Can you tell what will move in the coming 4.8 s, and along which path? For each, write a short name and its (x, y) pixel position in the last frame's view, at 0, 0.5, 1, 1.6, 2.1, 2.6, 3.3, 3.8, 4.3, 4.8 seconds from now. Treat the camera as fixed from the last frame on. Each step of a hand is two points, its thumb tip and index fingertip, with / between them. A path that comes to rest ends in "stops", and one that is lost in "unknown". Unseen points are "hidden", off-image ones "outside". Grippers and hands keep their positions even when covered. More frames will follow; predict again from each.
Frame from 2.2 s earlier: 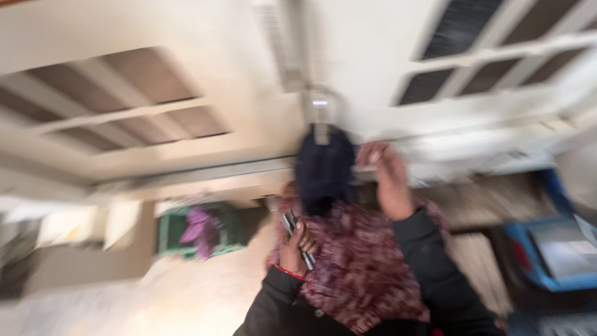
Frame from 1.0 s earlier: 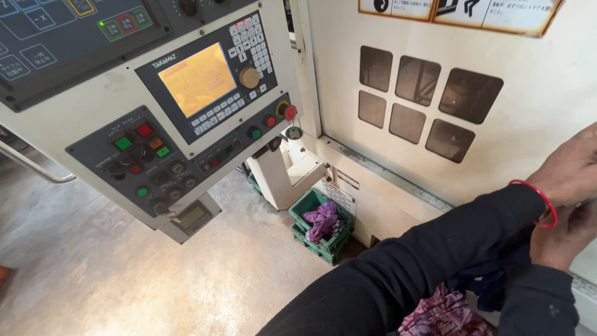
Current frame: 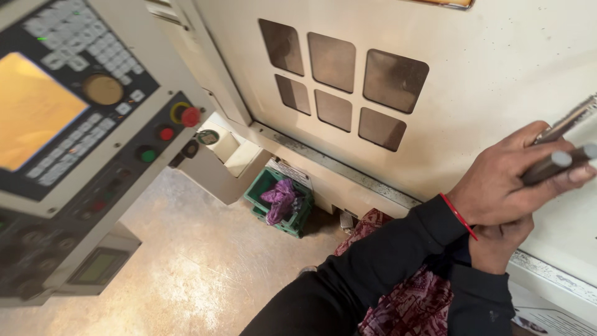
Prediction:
pair of steel rods: (557, 163) (553, 188) (553, 182) (562, 168) (557, 165) (552, 143) (556, 145) (565, 148) (566, 152) (554, 186)
left hand: (567, 185)/(571, 166) (547, 204)/(560, 174) (564, 200)/(566, 175) (589, 188)/(570, 193) (589, 184)/(572, 190) (565, 156)/(563, 138) (576, 166)/(566, 164) (591, 169)/(574, 170) (569, 179)/(569, 180) (579, 207)/(589, 180)
right hand: (489, 196)/(500, 185) (494, 204)/(499, 194) (494, 206)/(490, 203) (494, 197)/(495, 189) (492, 194)/(496, 185) (481, 183)/(493, 173) (482, 187)/(496, 176) (482, 189)/(496, 176) (481, 192)/(499, 179) (489, 227)/(503, 202)

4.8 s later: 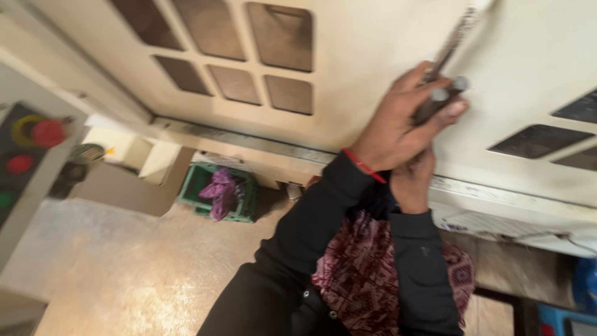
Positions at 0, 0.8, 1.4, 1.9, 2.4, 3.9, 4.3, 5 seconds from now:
pair of steel rods: (437, 101) (426, 124) (442, 103) (476, 112) (471, 109) (479, 113) (478, 115) (470, 109)
left hand: (457, 114)/(461, 88) (463, 123)/(450, 118) (481, 106)/(459, 100) (527, 111)/(480, 111) (518, 108)/(477, 97) (534, 115)/(476, 118) (530, 119)/(476, 117) (512, 118)/(465, 111)
right hand: (400, 154)/(408, 128) (393, 145)/(407, 124) (399, 143)/(407, 131) stops

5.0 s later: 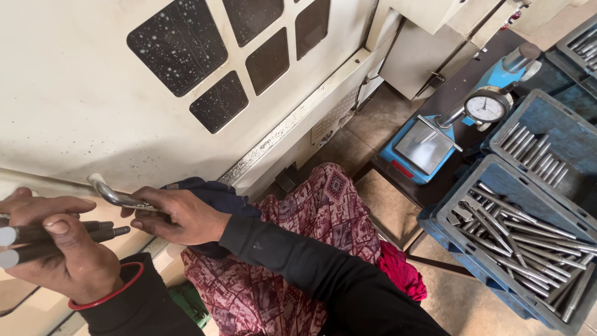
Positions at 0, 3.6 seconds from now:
right hand: (138, 229)/(125, 207) (452, 201)/(459, 197)

